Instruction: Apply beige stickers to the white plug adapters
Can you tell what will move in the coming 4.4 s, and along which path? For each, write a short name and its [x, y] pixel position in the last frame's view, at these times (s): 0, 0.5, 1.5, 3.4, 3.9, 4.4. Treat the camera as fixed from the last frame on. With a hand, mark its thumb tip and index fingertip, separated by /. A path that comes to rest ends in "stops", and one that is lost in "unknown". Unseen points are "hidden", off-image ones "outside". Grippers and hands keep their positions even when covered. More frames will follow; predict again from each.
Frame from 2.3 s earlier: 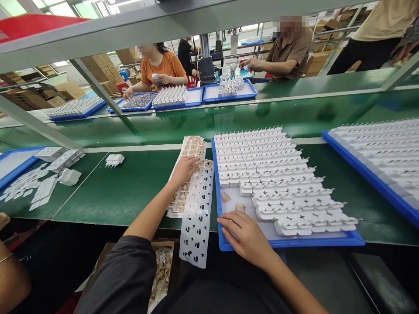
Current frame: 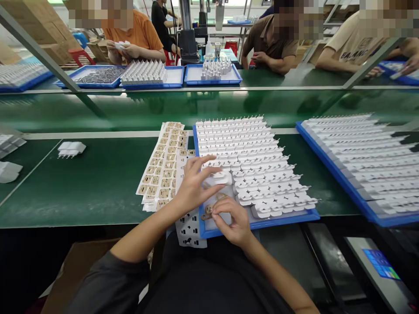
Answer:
white plug adapter: [219, 178] [199, 204] [195, 209] [173, 183] [167, 193] [167, 213]
beige sticker: [207, 215] [200, 227] [199, 209] [178, 182] [171, 192] [169, 213]
left hand: [222, 185]/[220, 174] [200, 215]/[197, 199] [199, 215]/[196, 200] [175, 187]/[175, 175] [171, 196]/[172, 185] [170, 218]/[165, 204]
right hand: [216, 213]/[213, 215] [209, 218]/[208, 220] [206, 201]/[207, 198] unknown

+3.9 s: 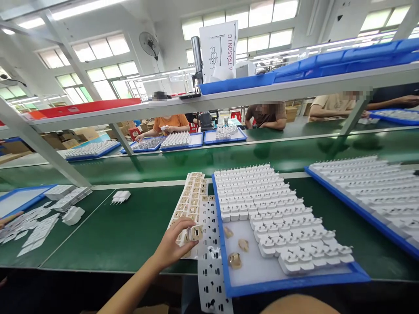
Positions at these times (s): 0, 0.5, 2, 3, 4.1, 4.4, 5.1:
white plug adapter: [192, 234] [191, 255] [221, 249] [222, 247] [161, 221] [129, 194] [133, 194]
beige sticker: [196, 233] [193, 256] [223, 253] [225, 255] hidden hidden hidden
left hand: [195, 237]/[196, 225] [194, 263]/[190, 246] [224, 254]/[221, 241] [228, 255]/[226, 244] [165, 225]/[160, 216] [135, 195]/[132, 195] [200, 197]/[201, 190]

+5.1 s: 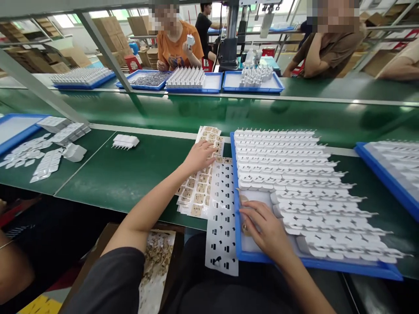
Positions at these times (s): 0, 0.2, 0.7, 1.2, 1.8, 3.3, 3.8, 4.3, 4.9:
white sticker backing sheet with cut-out holes: [222, 215] [222, 215] [225, 210] [235, 241] [232, 246] [217, 193] stops
white plug adapter: hidden hidden hidden hidden hidden [241, 193] [237, 217] [236, 220] [236, 221]
beige sticker: hidden hidden hidden hidden [223, 211] [245, 231] [242, 245] [241, 260] [243, 224]
left hand: [216, 159]/[218, 151] [222, 164]/[222, 155] [219, 160]/[219, 156] [226, 201]/[224, 198] [230, 195]/[220, 203] [241, 199]/[232, 184] [241, 232]/[236, 211] [235, 231]/[234, 207] [238, 233]/[238, 211]
right hand: [247, 216]/[240, 212] [250, 217]/[242, 214] [250, 222]/[243, 218] [237, 209]/[230, 199] [229, 210]/[221, 206] [253, 232]/[252, 231] [249, 239]/[250, 241] [247, 247]/[248, 247] [250, 218]/[250, 217]

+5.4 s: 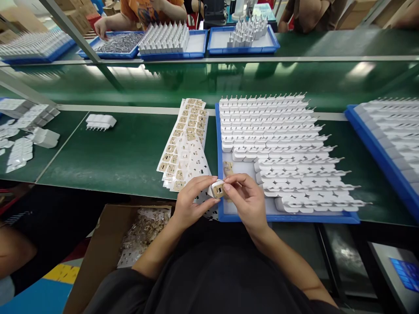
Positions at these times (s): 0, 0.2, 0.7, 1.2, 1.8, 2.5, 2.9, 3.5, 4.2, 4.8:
white sticker backing sheet with cut-out holes: [194, 163] [194, 163] [194, 163] [194, 163] [194, 163] [194, 163] [194, 163] [194, 163] [194, 163] [199, 185]
white plug adapter: [215, 188] [215, 189] [216, 189] [214, 189] [217, 187] [219, 191] [218, 194] [186, 175] [105, 116] [115, 119]
beige sticker: [219, 189] [217, 190] [217, 191] [216, 189] [221, 192] [220, 198] [219, 199] [228, 170] hidden hidden
left hand: [218, 200]/[217, 180] [218, 199]/[217, 181] [219, 199]/[218, 181] [217, 198]/[212, 182] [218, 197]/[214, 191] [224, 200]/[220, 197] [221, 205]/[215, 195] [188, 183]/[184, 170] [118, 107]/[117, 111] [188, 141]/[182, 138]
right hand: [226, 184]/[225, 183] [222, 186]/[225, 184] [223, 185]/[224, 186] [225, 183]/[228, 175] [214, 196]/[220, 183] [221, 193]/[223, 190] [225, 194]/[221, 191] [238, 182]/[234, 176] [228, 182]/[220, 181] [228, 185]/[220, 183]

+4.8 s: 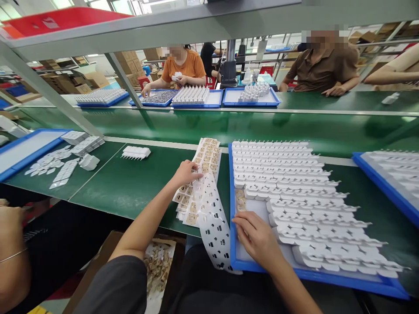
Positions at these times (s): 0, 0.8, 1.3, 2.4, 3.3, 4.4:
white sticker backing sheet with cut-out holes: [213, 222] [234, 254] [236, 260] [218, 225] [237, 207] [129, 263]
beige sticker: hidden [224, 202] [225, 208] [223, 231] [228, 249] [229, 238]
left hand: [202, 175]/[197, 171] [220, 207]/[227, 201] [225, 202]/[226, 210] [205, 160]/[201, 164] [225, 190]/[226, 176] [142, 244]/[147, 233]
right hand: [240, 224]/[232, 221] [234, 205]/[230, 199] [231, 208]/[226, 205] [230, 233]/[230, 236] [234, 249]/[232, 252] [237, 244]/[238, 246]

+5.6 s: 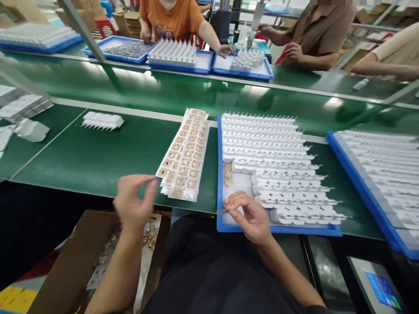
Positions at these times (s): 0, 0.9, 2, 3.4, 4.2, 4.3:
white plug adapter: hidden [224, 190] [222, 201] [225, 202] [221, 201] [220, 202]
beige sticker: [221, 212] [227, 221] [230, 202] [227, 209] [221, 204] [221, 204]
left hand: [154, 184]/[154, 180] [223, 199]/[218, 176] [221, 210]/[226, 192] [223, 212]/[229, 205] [216, 211]/[219, 197] [215, 210]/[220, 197]
right hand: [231, 211]/[230, 211] [236, 216]/[238, 217] [238, 197]/[238, 197] [233, 200]/[232, 198] [232, 197]/[230, 193] [230, 197]/[228, 196]

